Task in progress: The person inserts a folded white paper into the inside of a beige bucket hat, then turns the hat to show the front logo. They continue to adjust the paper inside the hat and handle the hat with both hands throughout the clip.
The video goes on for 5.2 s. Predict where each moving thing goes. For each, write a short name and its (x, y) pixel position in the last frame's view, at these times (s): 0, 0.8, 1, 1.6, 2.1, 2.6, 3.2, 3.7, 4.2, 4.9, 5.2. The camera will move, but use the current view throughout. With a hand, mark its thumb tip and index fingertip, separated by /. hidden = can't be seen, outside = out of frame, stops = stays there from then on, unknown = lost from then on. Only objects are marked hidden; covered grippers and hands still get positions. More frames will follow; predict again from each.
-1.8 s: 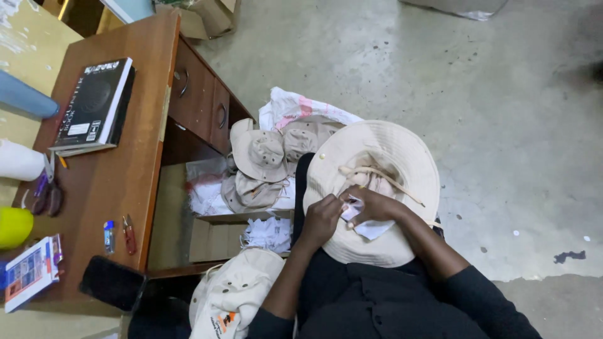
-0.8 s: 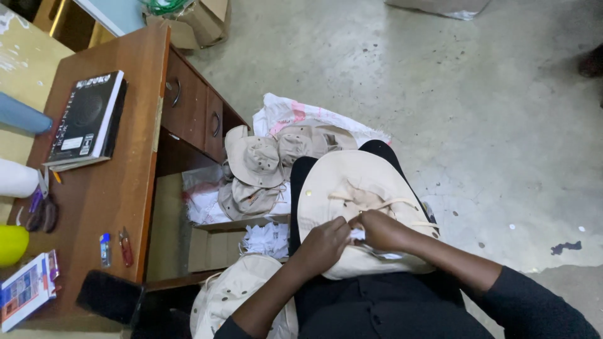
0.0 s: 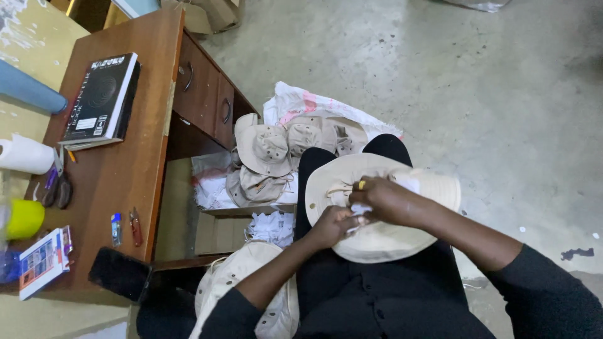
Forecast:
beige bucket hat: (379, 207) (344, 183) (351, 185) (337, 215) (329, 221) (370, 204) (364, 200) (369, 209) (368, 210) (354, 215) (360, 210)
white paper: (360, 213) (356, 188) (361, 194) (354, 262) (348, 272) (370, 202) (378, 220) (372, 222) (371, 231) (361, 239) (369, 236)
left hand: (361, 221)/(355, 227) (381, 216)/(373, 225) (386, 224)/(379, 234) (386, 259)/(370, 271) (347, 307)/(336, 309) (328, 229)/(344, 218) (366, 218)/(371, 222) (346, 219)/(358, 203) (364, 222)/(357, 227) (359, 243)/(354, 241) (365, 230)/(355, 227)
right hand: (360, 217)/(351, 202) (373, 205)/(378, 210) (377, 211)/(384, 217) (385, 257)/(382, 246) (373, 270)/(389, 269) (387, 189)/(382, 197) (380, 198)/(380, 175) (373, 203)/(371, 203) (366, 209)/(366, 211) (355, 211)/(357, 218) (366, 220)/(360, 209)

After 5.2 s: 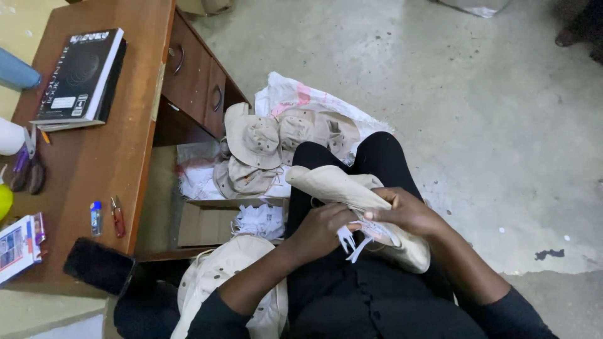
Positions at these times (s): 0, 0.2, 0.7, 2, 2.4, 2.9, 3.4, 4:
beige bucket hat: (360, 207) (364, 207) (368, 206) (374, 190) (391, 189) (387, 192) (386, 190) (373, 199)
white paper: (367, 234) (371, 237) (373, 236) (375, 210) (381, 224) (382, 230) (384, 230) (368, 214)
left hand: (365, 227)/(354, 224) (367, 228)/(357, 228) (365, 230)/(367, 231) (363, 217)/(357, 197) (377, 213)/(376, 203) (374, 213)/(378, 210) (361, 211)/(364, 215) (348, 191)/(361, 202)
right hand: (365, 217)/(358, 206) (362, 224)/(360, 209) (375, 243)/(368, 211) (386, 199)/(385, 195) (388, 206)/(381, 190) (383, 194)/(377, 194) (402, 174)/(400, 175) (378, 198)/(381, 191)

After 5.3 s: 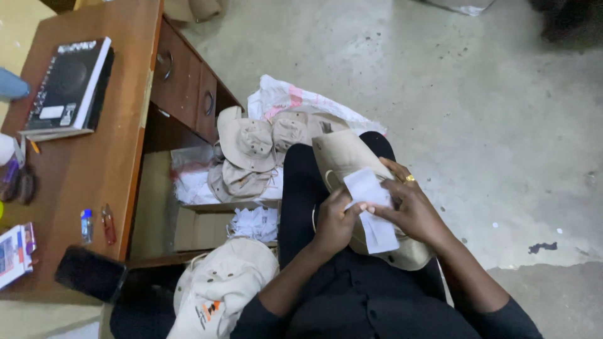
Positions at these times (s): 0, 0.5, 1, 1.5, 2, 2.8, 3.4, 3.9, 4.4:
beige bucket hat: (367, 193) (359, 183) (375, 191) (363, 196) (361, 193) (347, 216) (377, 194) (367, 198) (362, 200)
white paper: (371, 209) (373, 187) (389, 207) (369, 218) (366, 227) (373, 253) (368, 177) (354, 191) (360, 202)
left hand: (368, 199)/(356, 205) (410, 251)/(403, 249) (342, 211)/(352, 204) (390, 230)/(365, 235) (369, 239)/(378, 231) (371, 244)/(362, 259) (322, 240)/(349, 225) (356, 200)/(353, 191) (358, 192)/(355, 209)
right hand: (369, 211)/(376, 192) (376, 180)/(381, 179) (382, 189)/(397, 190) (372, 221)/(372, 185) (386, 221)/(380, 204) (388, 241)/(373, 228) (380, 206)/(379, 185) (373, 203)/(365, 195) (367, 218)/(362, 199)

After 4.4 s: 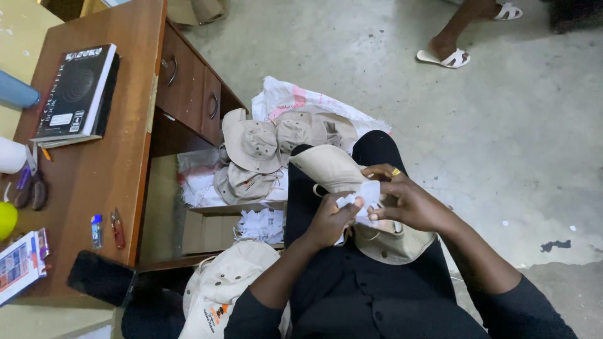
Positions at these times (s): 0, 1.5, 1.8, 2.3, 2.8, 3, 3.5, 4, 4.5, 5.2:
beige bucket hat: (366, 200) (383, 183) (370, 182) (373, 187) (398, 239) (392, 195) (382, 190) (369, 192) (379, 224) (294, 195)
white paper: (364, 202) (347, 224) (339, 223) (339, 222) (343, 280) (379, 229) (358, 221) (344, 241) (352, 284) (246, 257)
left hand: (361, 193)/(358, 209) (359, 249)/(352, 245) (349, 228)/(337, 243) (354, 234)/(352, 245) (344, 289)/(330, 290) (305, 264)/(306, 274) (354, 231)/(351, 229) (357, 241)/(352, 242) (354, 276)/(361, 272) (249, 249)/(255, 243)
right hand: (371, 218)/(366, 199) (355, 209)/(367, 217) (348, 210)/(353, 211) (348, 225)/(365, 239) (372, 265)/(395, 269) (377, 234)/(400, 244) (356, 223)/(364, 231) (342, 215)/(361, 226) (373, 269)/(375, 262) (325, 222)/(312, 215)

